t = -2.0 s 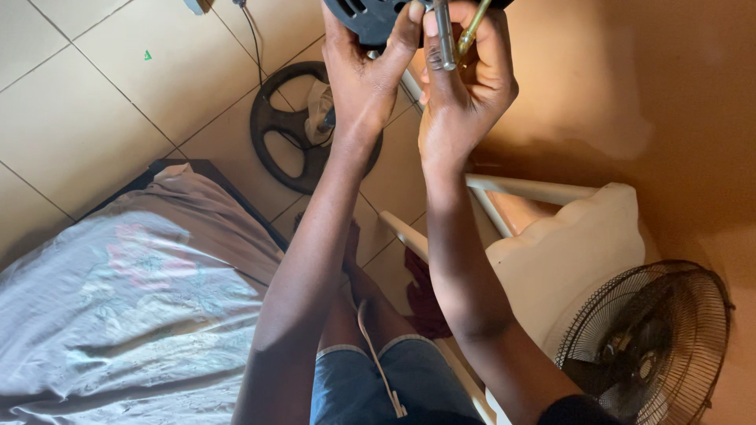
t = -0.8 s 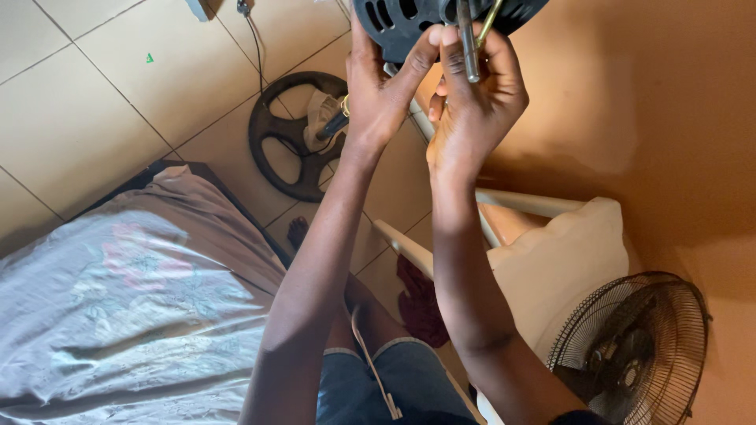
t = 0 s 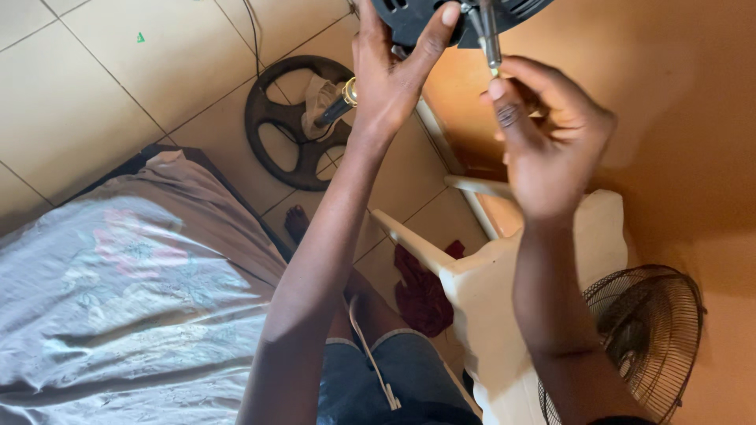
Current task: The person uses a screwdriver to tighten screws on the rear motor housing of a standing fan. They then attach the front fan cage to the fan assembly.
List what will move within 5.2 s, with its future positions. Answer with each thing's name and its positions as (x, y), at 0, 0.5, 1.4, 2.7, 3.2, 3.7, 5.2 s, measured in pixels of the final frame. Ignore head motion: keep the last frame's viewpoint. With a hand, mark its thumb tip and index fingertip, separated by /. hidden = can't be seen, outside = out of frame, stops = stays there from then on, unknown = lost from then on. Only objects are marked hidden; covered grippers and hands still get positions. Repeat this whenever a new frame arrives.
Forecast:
left hand: (449, 14)/outside (446, 14)/outside (432, 22)/(404, 0) (443, 20)/outside (444, 19)/outside (444, 20)/outside (454, 22)/outside
right hand: (496, 82)/(503, 60) (507, 68)/(507, 50) (504, 83)/(504, 48) (480, 81)/(488, 45) (486, 81)/(487, 59) (493, 89)/(495, 70) (487, 75)/(488, 61)

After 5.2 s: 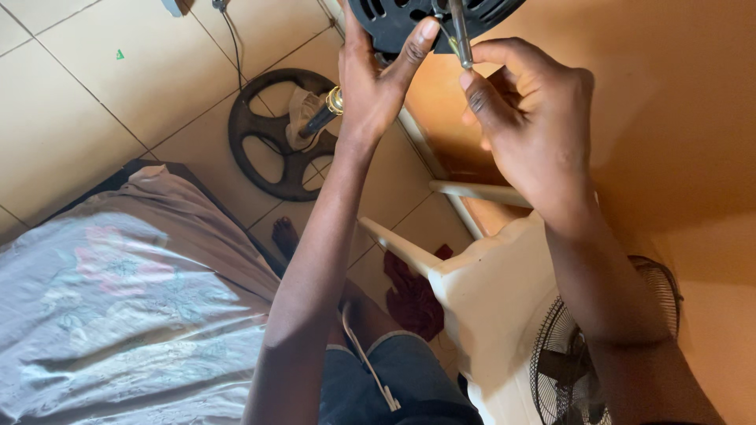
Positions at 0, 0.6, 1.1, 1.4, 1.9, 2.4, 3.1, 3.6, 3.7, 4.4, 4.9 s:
yellow-handled screwdriver: (467, 71) (464, 64) (458, 65) (459, 94) (450, 65) (456, 90) (467, 56) (457, 74) (457, 74) (448, 65) (447, 66)
left hand: (432, 28)/outside (423, 19)/outside (422, 24)/outside (421, 23)/outside (420, 20)/outside (419, 18)/outside (419, 23)/outside stops
right hand: (466, 78)/(466, 65) (461, 63)/(464, 56) (457, 63)/(461, 51) (454, 64)/(446, 64) (445, 65)/(446, 55) (462, 54)/(437, 53) (458, 67)/(468, 35) (448, 78)/(451, 56) (448, 77)/(450, 55) (455, 70)/(450, 56) (449, 70)/(451, 67)

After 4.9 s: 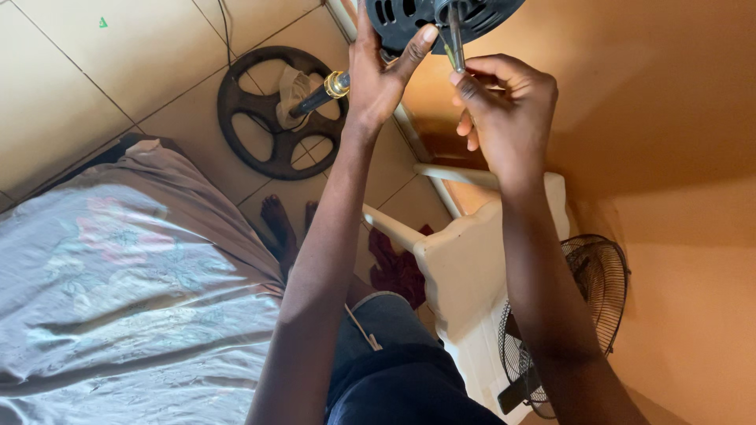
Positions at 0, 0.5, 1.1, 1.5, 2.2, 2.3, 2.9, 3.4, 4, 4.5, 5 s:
yellow-handled screwdriver: (456, 71) (458, 74) (462, 102) (453, 72) (457, 106) (447, 79) (441, 85) (485, 110) (482, 101) (497, 97) (492, 96)
left hand: (431, 33)/outside (434, 32)/outside (433, 32)/outside (436, 33)/outside (429, 29)/outside (428, 29)/outside (426, 21)/outside (418, 36)/outside (417, 40)/(409, 12) (403, 37)/(394, 14) (415, 41)/(396, 4)
right hand: (457, 75)/(459, 72) (450, 79)/(458, 69) (457, 77)/(454, 74) (447, 80)/(454, 75) (457, 81)/(449, 67) (440, 91)/(452, 76) (436, 102)/(446, 94) (486, 122)/(498, 98) (481, 119)/(492, 92) (491, 121)/(508, 92) (483, 123)/(504, 94)

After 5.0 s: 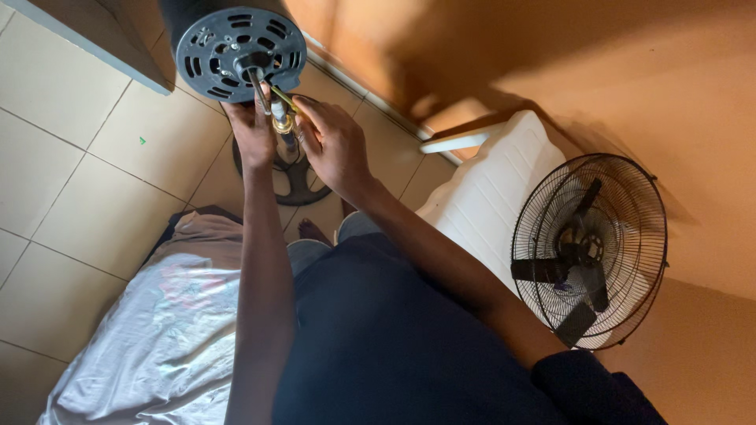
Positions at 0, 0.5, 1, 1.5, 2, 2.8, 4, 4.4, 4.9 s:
yellow-handled screwdriver: (289, 104) (288, 106) (294, 112) (300, 116) (301, 110) (303, 117) (307, 114) stops
left hand: (263, 89)/(242, 73) (261, 86)/(225, 67) (274, 87)/(214, 65) (275, 88)/(227, 66) (274, 88)/(224, 67) (276, 88)/(233, 68) (280, 86)/(234, 65) stops
right hand: (297, 122)/(296, 99) (293, 121)/(293, 100) (286, 112)/(304, 115) (292, 109)/(300, 113) (297, 113)/(306, 106) (293, 102)/(300, 112) (300, 105)/(304, 103) (307, 107)/(310, 102) (303, 111)/(306, 107)

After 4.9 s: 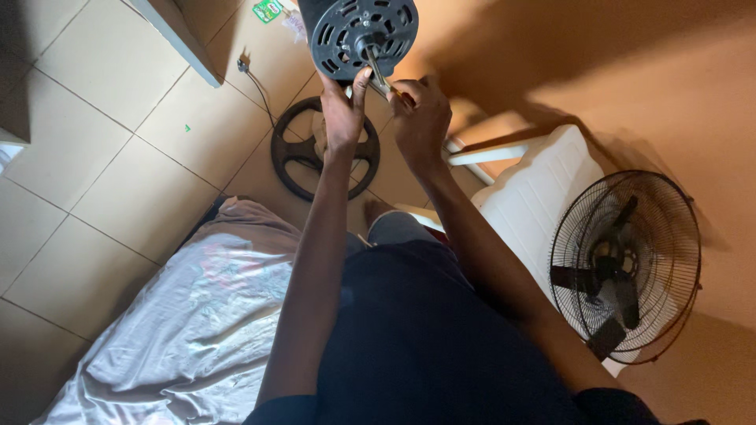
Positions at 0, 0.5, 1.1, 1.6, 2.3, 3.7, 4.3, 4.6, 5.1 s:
right hand: (387, 91)/(392, 87) (384, 84)/(385, 89) (383, 84)/(383, 95) (384, 83)/(391, 88) (383, 83)/(379, 91) (385, 91)/(385, 90) (395, 90)/(388, 69) (386, 83)/(379, 84) (384, 83)/(387, 75)

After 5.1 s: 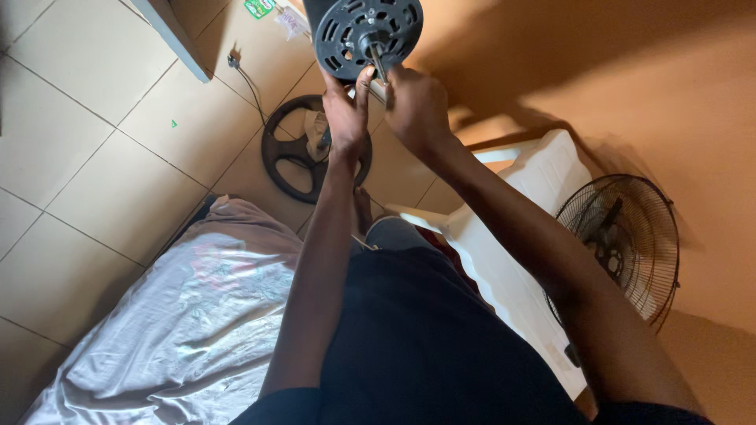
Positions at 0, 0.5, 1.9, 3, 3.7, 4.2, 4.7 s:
yellow-handled screwdriver: (387, 85) (380, 98) (509, 262) (509, 262) (509, 262) hidden hidden
black wire fan cage with open centre ring: (617, 254) (617, 254) (617, 254) (604, 237) (436, 151) (324, 101) (341, 87)
left hand: (369, 71)/(331, 49) (367, 75)/(325, 50) (521, 267)/(510, 253) (540, 292)/(527, 256) (364, 276)/(341, 243) (274, 244)/(248, 218) (278, 212)/(251, 186)
right hand: (388, 86)/(392, 79) (384, 104)/(381, 107) (614, 351)/(627, 347) (666, 325)/(662, 315) (582, 195)/(565, 189) (488, 107)/(474, 104) (486, 90)/(478, 89)

